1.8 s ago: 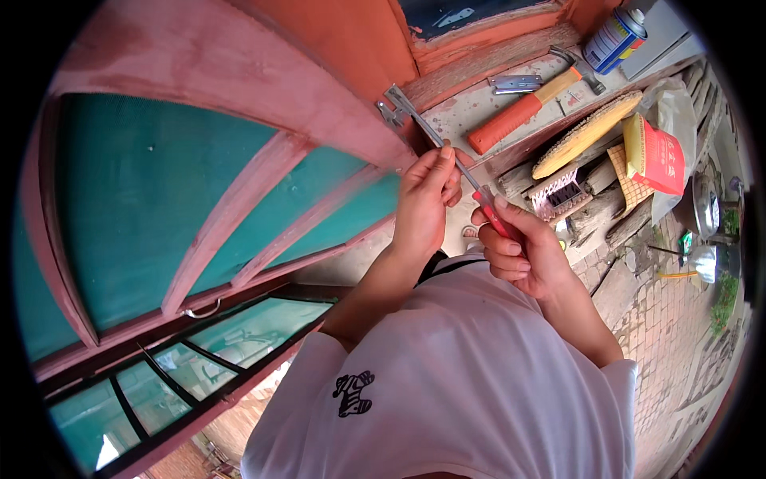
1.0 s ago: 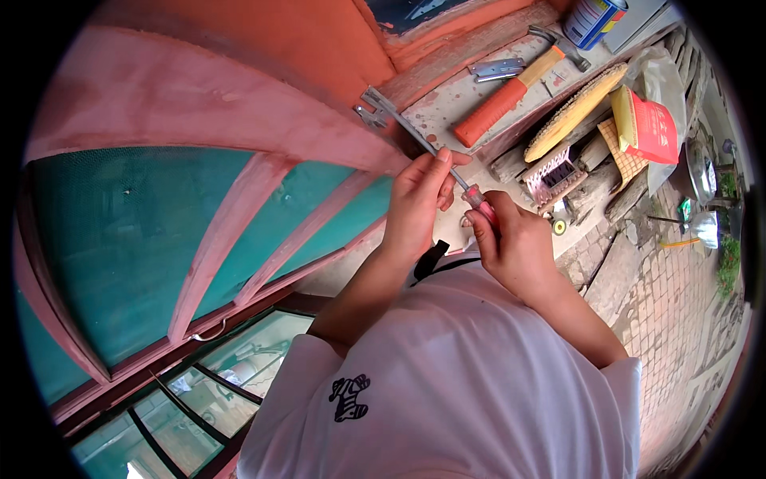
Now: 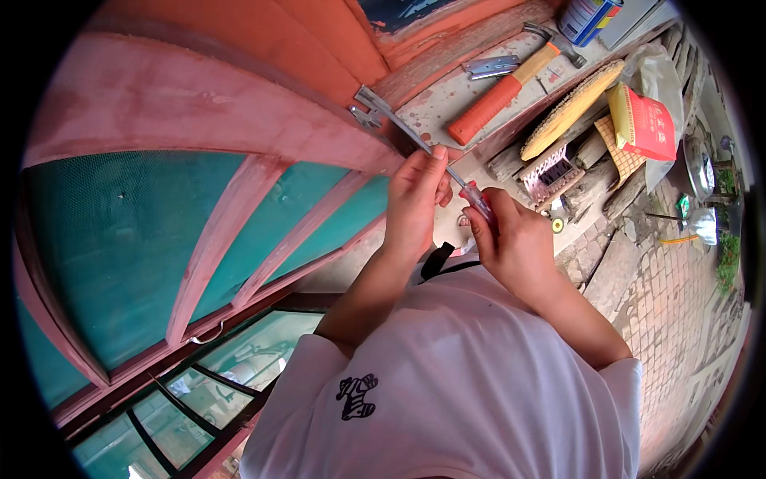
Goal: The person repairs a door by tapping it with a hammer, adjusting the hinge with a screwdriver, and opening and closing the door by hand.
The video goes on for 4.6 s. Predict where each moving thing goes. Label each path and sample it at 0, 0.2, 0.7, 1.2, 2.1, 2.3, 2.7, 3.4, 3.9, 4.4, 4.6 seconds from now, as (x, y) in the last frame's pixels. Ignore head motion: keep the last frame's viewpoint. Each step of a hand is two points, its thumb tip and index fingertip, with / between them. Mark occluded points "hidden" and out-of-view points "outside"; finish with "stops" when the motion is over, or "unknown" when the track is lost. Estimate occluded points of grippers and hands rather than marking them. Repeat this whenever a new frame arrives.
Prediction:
red-handled screwdriver: (450, 170) (448, 177) (445, 173) (449, 165) (462, 152) (463, 147) (461, 145) (465, 141) stops
left hand: (435, 148)/(455, 162) (429, 149)/(447, 162) (426, 143)/(441, 151) (380, 124)/(400, 105) (368, 105)/(379, 94) stops
right hand: (472, 215)/(485, 203) (486, 199)/(470, 214) (484, 199)/(468, 212) (480, 213)/(494, 196) (497, 192)/(507, 180) (501, 185)/(513, 167) (499, 182)/(505, 165) (510, 175)/(515, 156) (510, 168)/(514, 151) (511, 167)/(518, 152) (511, 168)/(519, 156)

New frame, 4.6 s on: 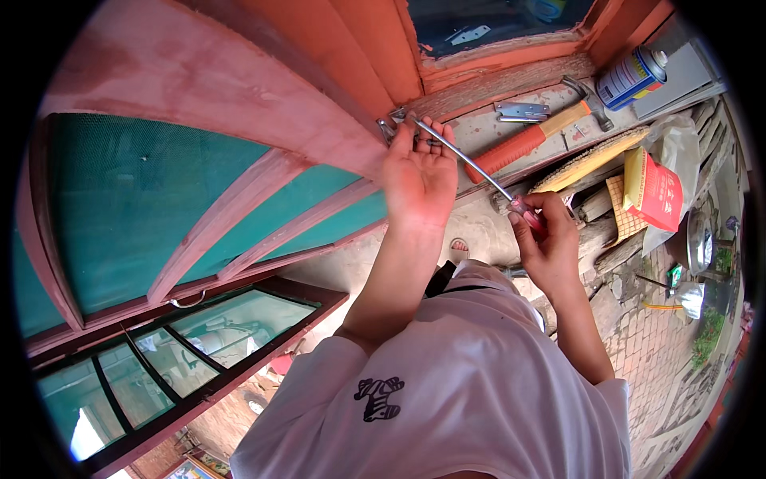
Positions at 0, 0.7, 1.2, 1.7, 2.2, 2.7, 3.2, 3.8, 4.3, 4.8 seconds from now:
red-handled screwdriver: (482, 175) (475, 181) (481, 178) (483, 172) (490, 165) (466, 128) (407, 89) (397, 81) (409, 85) (415, 88)
small metal door hinge: (391, 123) (391, 123) (391, 123) (391, 123) (391, 123) (391, 123) (399, 126) (396, 125) (407, 123) (406, 120)
left hand: (400, 125)/(412, 120) (399, 126)/(411, 119) (400, 125)/(412, 119) (399, 125)/(412, 119) (397, 126)/(414, 116) (419, 157)/(437, 148) (399, 148)/(424, 133) (398, 152)/(423, 138) (403, 146)/(426, 132) (404, 144)/(427, 131)
right hand: (517, 215)/(527, 206) (508, 213)/(501, 218) (506, 213)/(516, 205) (510, 204)/(520, 197) (522, 194)/(535, 184) (449, 174)/(452, 173) (420, 129)/(425, 118) (408, 126)/(416, 116) (423, 134)/(433, 126) (432, 135)/(441, 127)

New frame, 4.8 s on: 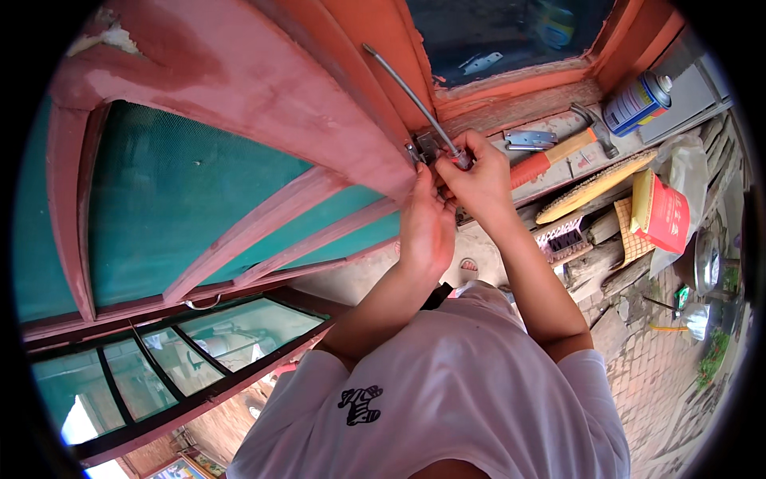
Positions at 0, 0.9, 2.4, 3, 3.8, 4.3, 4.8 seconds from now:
red-handled screwdriver: (429, 116) (509, 138) hidden hidden hidden hidden hidden
red wooden door with green screen panels: (239, 222) (239, 222) (246, 226) (249, 197) (252, 176) (188, 291) (181, 292)
red wooden door with green screen panels: (159, 371) (159, 371) (159, 371) (156, 410) (174, 346) (174, 346) (162, 353)
left hand: (417, 169)/(439, 157) (425, 170)/(430, 186) (276, 385)/(277, 391) (247, 358)/(249, 361) (242, 288)/(225, 293) (238, 290)/(225, 300) (238, 290)/(221, 302)
right hand: (443, 162)/(452, 154) (537, 144)/(536, 132) (452, 127)/(448, 118) (481, 111)/(483, 101) (483, 115)/(487, 101) (485, 114)/(497, 100) (475, 124)/(475, 108)

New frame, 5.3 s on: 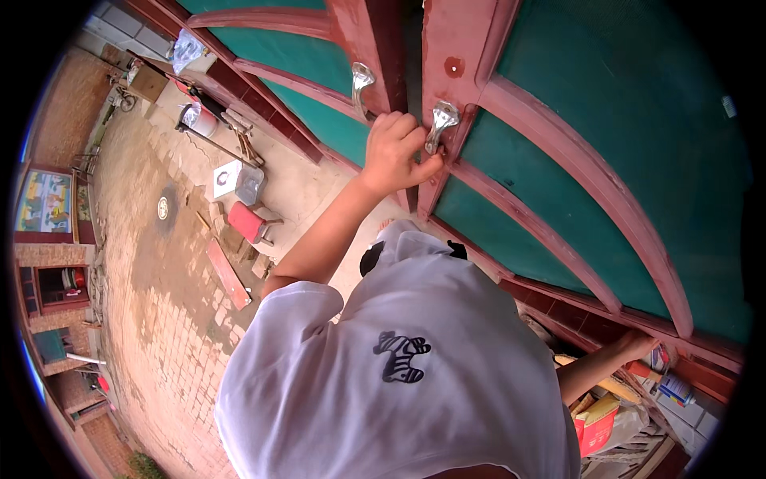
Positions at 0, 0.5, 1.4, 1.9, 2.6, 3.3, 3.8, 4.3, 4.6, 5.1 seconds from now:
red wooden door with green screen panels: (610, 180) (609, 169) (590, 149) (581, 172) (609, 185) (596, 182) (561, 124) (533, 159) (558, 144) (574, 178)
red wooden door with green screen panels: (275, 24) (292, 34) (286, 36) (297, 19) stops
left hand: (435, 152)/(420, 145) (438, 135)/(421, 141) (424, 123)/(412, 127) (404, 109)/(405, 119) (378, 95)/(371, 95) (366, 90)/(355, 89) (402, 101)/(396, 107) (422, 110)/(412, 117) (430, 115)/(417, 122) (409, 119)/(409, 127)

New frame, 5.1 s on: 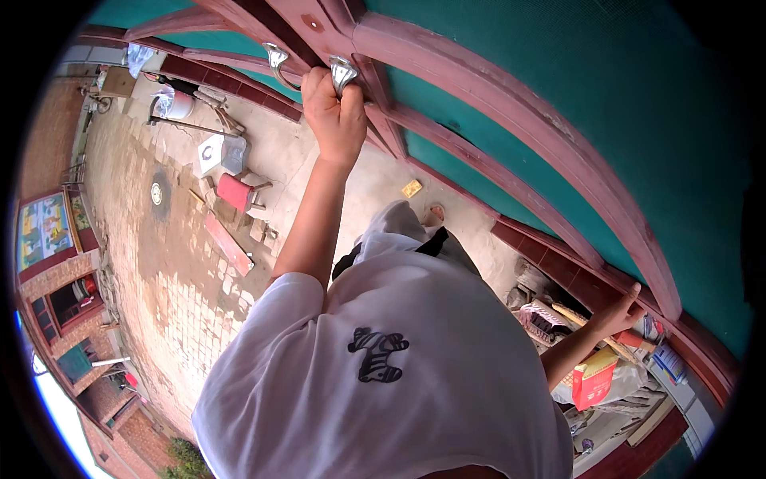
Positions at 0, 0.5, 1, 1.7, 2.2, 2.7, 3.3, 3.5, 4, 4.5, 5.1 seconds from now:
red wooden door with green screen panels: (551, 132) (553, 130) (567, 126) (586, 113) (582, 117) (574, 95) (580, 118) (592, 132) (579, 141) (564, 131) (523, 88)
small metal door hinge: hidden hidden hidden hidden hidden hidden hidden hidden hidden (656, 284) (642, 273)
left hand: (345, 84)/(347, 93) (348, 85)/(343, 96) (340, 79)/(337, 91) (333, 71)/(333, 83) (338, 72)/(334, 86) (343, 73)/(335, 84) (353, 82)/(337, 77) (355, 89)/(338, 84) (327, 79)/(320, 73) (290, 61)/(277, 44) (268, 57)/(244, 56)
right hand: (643, 289)/(647, 290) (642, 287)/(646, 290) (648, 287)/(646, 289) (656, 294)/(650, 298) (651, 291)/(643, 299) (649, 284)/(643, 290) (654, 285)/(652, 287) (653, 287)/(650, 288) (644, 274)/(650, 279) (615, 281)/(643, 288) (617, 281)/(641, 286)

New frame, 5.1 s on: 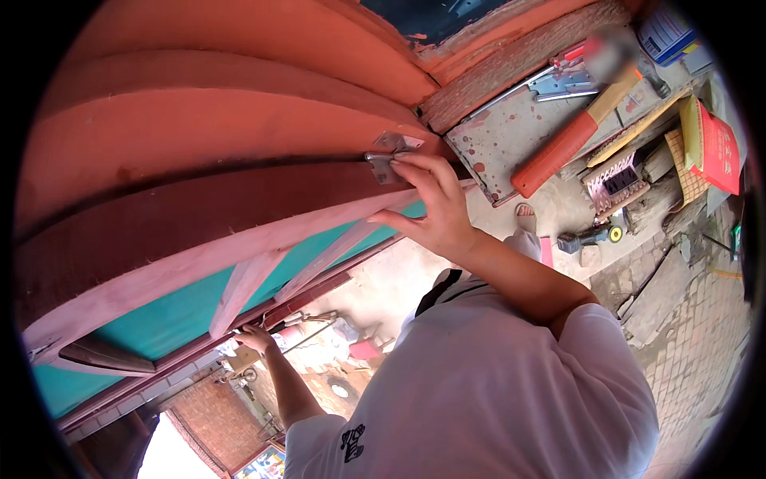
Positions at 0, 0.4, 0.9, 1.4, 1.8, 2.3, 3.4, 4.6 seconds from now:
red wooden door with green screen panels: (233, 287) (237, 288) (240, 284) (252, 268) (247, 239) (242, 245) (261, 206) (272, 213)
red wooden door with green screen panels: (225, 345) (225, 345) (225, 345) (225, 345) (225, 345) (225, 345) (231, 383) (211, 343)
small metal door hinge: (390, 158) (392, 157) (397, 151) (404, 141) (410, 111) (406, 115) hidden hidden
left hand: (241, 325)/(239, 330) (242, 325)/(236, 330) (248, 322)/(245, 335) (357, 262)/(367, 270) (422, 197)/(429, 192) (415, 187)/(427, 191) (352, 307)/(354, 310) (285, 295)/(276, 296)
right hand: (381, 215)/(400, 167) (379, 216)/(403, 163) (380, 216)/(403, 160) (383, 205)/(408, 151) (392, 187)/(416, 133) (393, 182)/(411, 131) (406, 173)/(411, 127) (440, 143)/(441, 114)

